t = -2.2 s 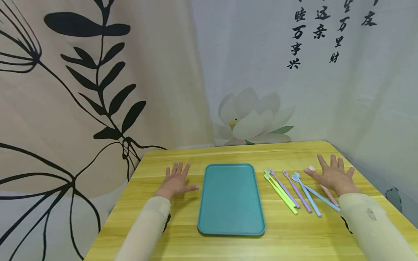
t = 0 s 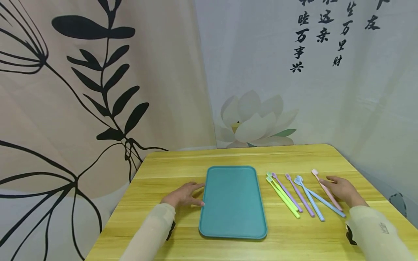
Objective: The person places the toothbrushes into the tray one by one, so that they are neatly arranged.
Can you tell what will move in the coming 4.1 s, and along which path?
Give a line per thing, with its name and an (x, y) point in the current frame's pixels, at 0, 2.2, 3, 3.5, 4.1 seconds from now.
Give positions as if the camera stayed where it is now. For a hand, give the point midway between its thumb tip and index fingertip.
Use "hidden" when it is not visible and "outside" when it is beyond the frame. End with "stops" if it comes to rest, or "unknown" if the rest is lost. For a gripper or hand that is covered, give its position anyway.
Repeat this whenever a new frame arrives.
pink toothbrush: (327, 191) (326, 189) (328, 186) (316, 176) (279, 171)
right hand: (320, 177) (318, 185) (321, 181) (308, 171) (272, 165)

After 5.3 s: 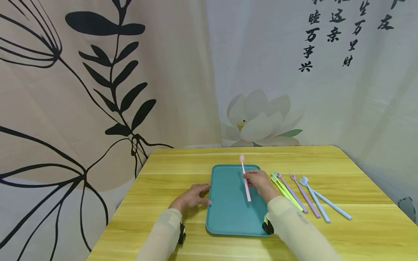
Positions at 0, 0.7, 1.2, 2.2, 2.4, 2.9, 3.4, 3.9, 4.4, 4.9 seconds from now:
pink toothbrush: (246, 179) (233, 183) (227, 187) (219, 193) stops
right hand: (240, 174) (229, 178) (222, 182) (214, 189) (213, 190) (214, 190) (215, 190) (217, 187) (220, 181) (237, 172)

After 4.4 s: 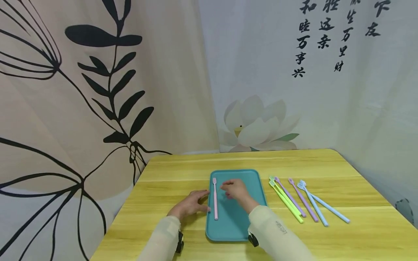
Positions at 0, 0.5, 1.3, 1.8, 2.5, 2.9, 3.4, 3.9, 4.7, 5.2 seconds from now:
light blue toothbrush: (314, 204) (314, 204) (314, 204) (314, 204) (314, 204) (314, 204) (314, 204) (316, 205) (317, 203) (315, 194)
right hand: (217, 186) (234, 176) (258, 173) (281, 170) (309, 183) (310, 192) (309, 197) (308, 202) (308, 200) (307, 191)

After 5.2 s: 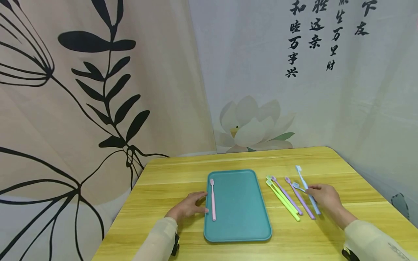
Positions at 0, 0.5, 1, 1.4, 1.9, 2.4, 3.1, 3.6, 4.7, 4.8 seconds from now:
light blue toothbrush: (308, 191) (298, 184) (285, 178) (276, 177) (267, 177) (257, 179) (243, 182) (234, 186) (226, 195) (225, 195)
right hand: (303, 189) (293, 183) (280, 177) (270, 175) (263, 175) (254, 177) (240, 181) (231, 185) (222, 193) (222, 194)

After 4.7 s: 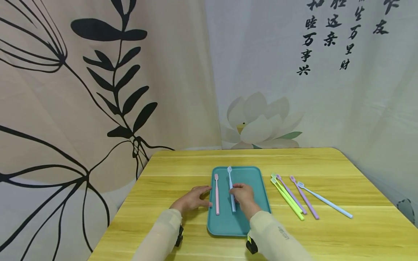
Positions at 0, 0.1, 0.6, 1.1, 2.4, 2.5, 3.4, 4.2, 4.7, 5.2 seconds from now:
light blue toothbrush: (232, 191) (231, 191) (228, 191) (226, 193) (222, 194) stops
right hand: (227, 189) (227, 189) (224, 190) (222, 194) (218, 194) (218, 194) (221, 185) (237, 177) (250, 174) (267, 172)

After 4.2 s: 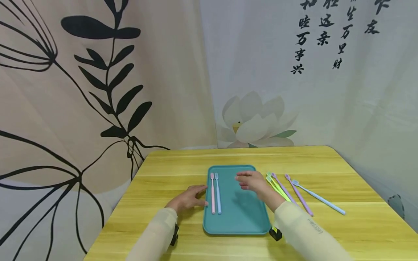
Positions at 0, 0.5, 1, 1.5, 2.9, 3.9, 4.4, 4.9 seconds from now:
light blue toothbrush: (320, 199) (320, 199) (320, 199) (320, 199) (320, 199) (320, 199) (328, 200) (329, 200)
right hand: (232, 176) (245, 172) (263, 170) (280, 169) (310, 190) stops

